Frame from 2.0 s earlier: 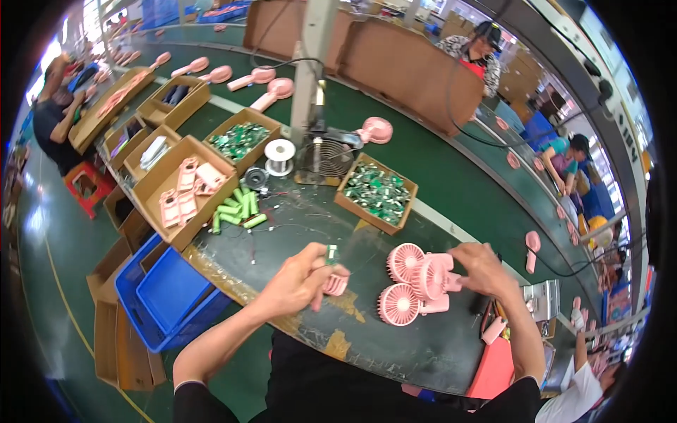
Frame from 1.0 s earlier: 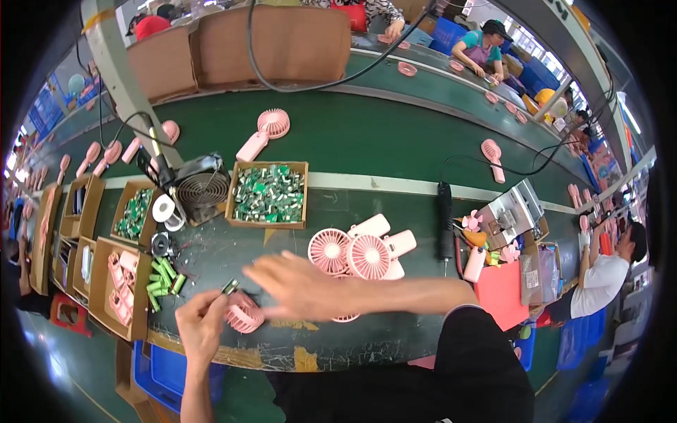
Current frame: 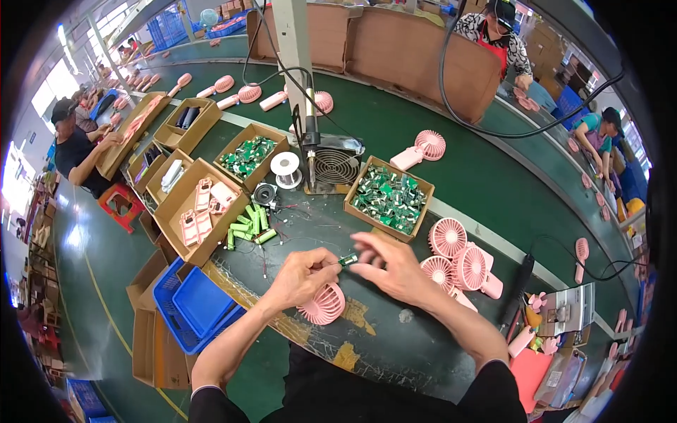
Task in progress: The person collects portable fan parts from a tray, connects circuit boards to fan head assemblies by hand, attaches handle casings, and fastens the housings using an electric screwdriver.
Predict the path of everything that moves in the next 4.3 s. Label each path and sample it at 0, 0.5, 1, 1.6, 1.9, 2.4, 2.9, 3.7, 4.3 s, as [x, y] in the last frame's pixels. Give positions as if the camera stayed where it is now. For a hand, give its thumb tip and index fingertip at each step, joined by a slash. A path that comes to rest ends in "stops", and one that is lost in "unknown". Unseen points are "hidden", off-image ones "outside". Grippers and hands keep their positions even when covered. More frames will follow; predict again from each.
pink fan head: [323, 302] [314, 286] [309, 292] [307, 272] [302, 255] [305, 238] [304, 236] [310, 238] [314, 236]
small green circuit board: [348, 260] [341, 254] [334, 254] [327, 232] [320, 216] [323, 201] [320, 199] stops
left hand: [335, 268]/[333, 269] [329, 258]/[328, 256] [324, 257]/[324, 256] [319, 235]/[320, 241] [308, 218]/[310, 221] [310, 201]/[313, 205] [307, 198]/[309, 201] stops
right hand: [359, 268]/[360, 244] [341, 241]/[342, 249] [338, 257]/[343, 249] [333, 230]/[334, 232] [326, 213]/[326, 219] [330, 199]/[328, 204] [328, 196]/[326, 200] stops

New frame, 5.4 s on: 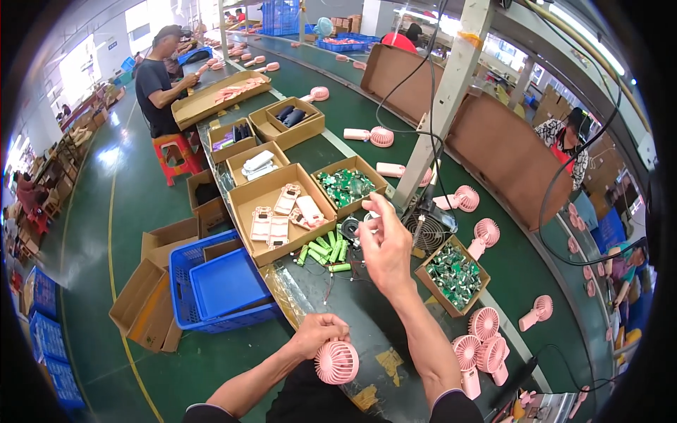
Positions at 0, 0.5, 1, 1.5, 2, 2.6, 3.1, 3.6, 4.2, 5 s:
pink fan head: [336, 362] [333, 357] [335, 360] [345, 364] [361, 372] [357, 390] [337, 392] [341, 387] [355, 401] [350, 396]
small green circuit board: hidden hidden [468, 277] [402, 313] [387, 333] [381, 358] hidden hidden hidden [369, 356]
left hand: [345, 331]/[347, 332] [341, 326]/[339, 328] [342, 325]/[342, 327] [351, 329]/[355, 330] [368, 333]/[373, 335] [362, 354]/[368, 353] [352, 359]/[356, 359] [360, 356]/[359, 357] [359, 366]/[367, 365] [352, 361]/[360, 361]
right hand: [365, 227]/[373, 198] [454, 278]/[455, 275] [471, 279]/[475, 275] [411, 309]/[408, 312] [397, 331]/[392, 328] [389, 357]/[385, 353] [384, 365]/[385, 356] [380, 363]/[384, 357] [386, 373]/[381, 366] [379, 365]/[374, 362]

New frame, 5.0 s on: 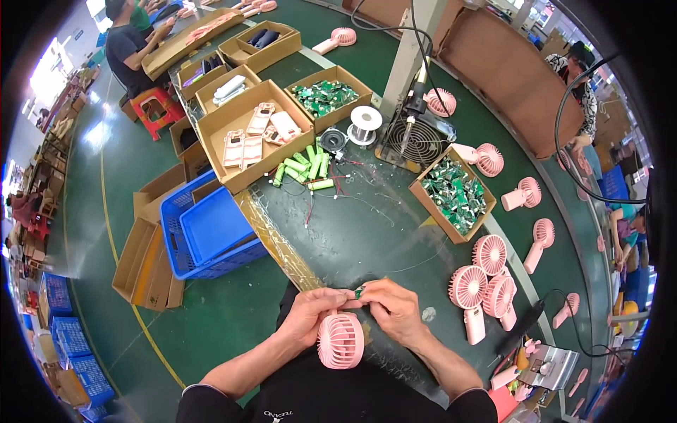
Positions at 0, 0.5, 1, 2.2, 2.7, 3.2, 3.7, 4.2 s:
pink fan head: [341, 339] [324, 332] [311, 331] [341, 310] [336, 313] [347, 322] [360, 303] [360, 269]
small green circuit board: [360, 292] hidden hidden [406, 257] [403, 262] [400, 267] [399, 252] [400, 218]
thin solder wire: [413, 266] [413, 266] [413, 266] [413, 266] [421, 248] [428, 229] [437, 235] [439, 207]
left hand: [340, 298]/[350, 297] [320, 289]/[329, 286] [306, 287]/[314, 284] [356, 265]/[360, 269] [361, 278]/[361, 280] [364, 278]/[368, 282] [368, 258]/[372, 260] [369, 230]/[371, 234]
right hand: [371, 302]/[364, 299] [362, 227]/[360, 216] [340, 198]/[342, 194] [411, 268]/[406, 255] [383, 283]/[385, 278] [414, 250]/[412, 255] [416, 250]/[413, 251] [420, 217]/[416, 218]

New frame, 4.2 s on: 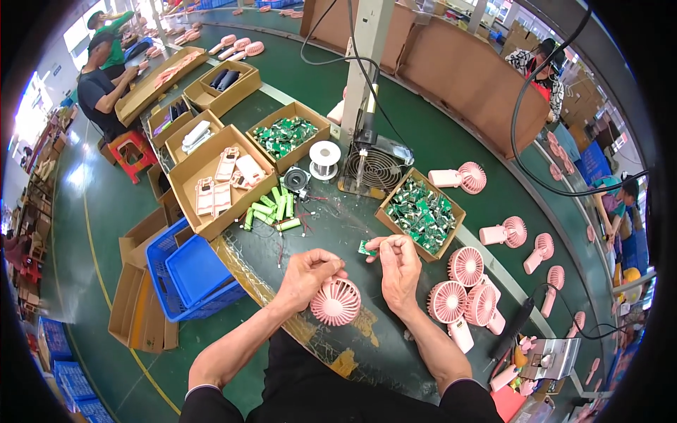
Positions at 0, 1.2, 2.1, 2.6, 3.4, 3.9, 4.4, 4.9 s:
pink fan head: [335, 300] [344, 268] [341, 252] [341, 248] [338, 242] stops
small green circuit board: [366, 249] [361, 220] [359, 207] [359, 203] [358, 198] stops
thin solder wire: [406, 229] [414, 200] [410, 187] [410, 182] [410, 175] stops
left hand: [339, 263]/[342, 266] [345, 222]/[345, 226] [345, 208]/[343, 211] [345, 203]/[343, 207] [344, 197]/[343, 200] stops
right hand: [385, 245]/[382, 246] [376, 218]/[378, 217] [373, 205]/[376, 205] [374, 200]/[376, 201] [372, 194]/[374, 194] stops

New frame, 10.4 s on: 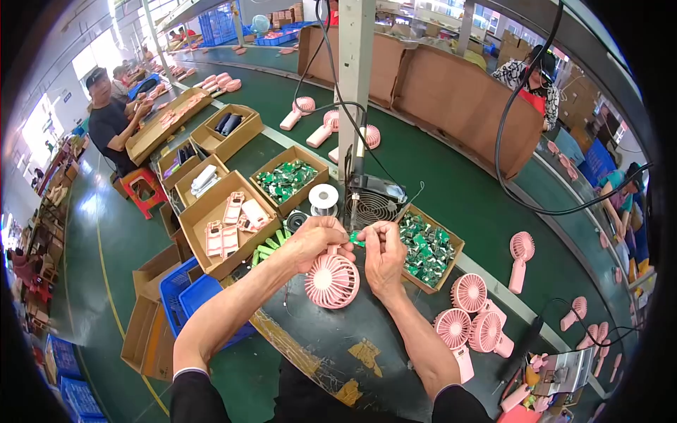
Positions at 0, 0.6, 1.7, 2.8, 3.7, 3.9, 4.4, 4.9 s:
pink fan head: [332, 281] [332, 289] [311, 375] [388, 401] [387, 389] [387, 390] [397, 395] [390, 394]
small green circuit board: [357, 239] [357, 248] [325, 331] [428, 390] [429, 364] [427, 363] [436, 372] [430, 369]
pink handle casing: [515, 398] [515, 398] [515, 398] [515, 398] [520, 387] [488, 405] [469, 422] [455, 418]
left hand: [346, 237]/[344, 237] [346, 245]/[345, 246] [312, 336]/[310, 339] [424, 390]/[424, 386] [426, 364]/[427, 361] [425, 366]/[425, 362] [429, 373]/[432, 370] [428, 369]/[429, 365]
right hand: [370, 230]/[372, 231] [370, 239]/[372, 239] [337, 308]/[338, 314] [434, 391]/[433, 394] [515, 386]/[529, 383] [489, 399]/[500, 390] [468, 412]/[479, 405] [459, 400]/[462, 399]

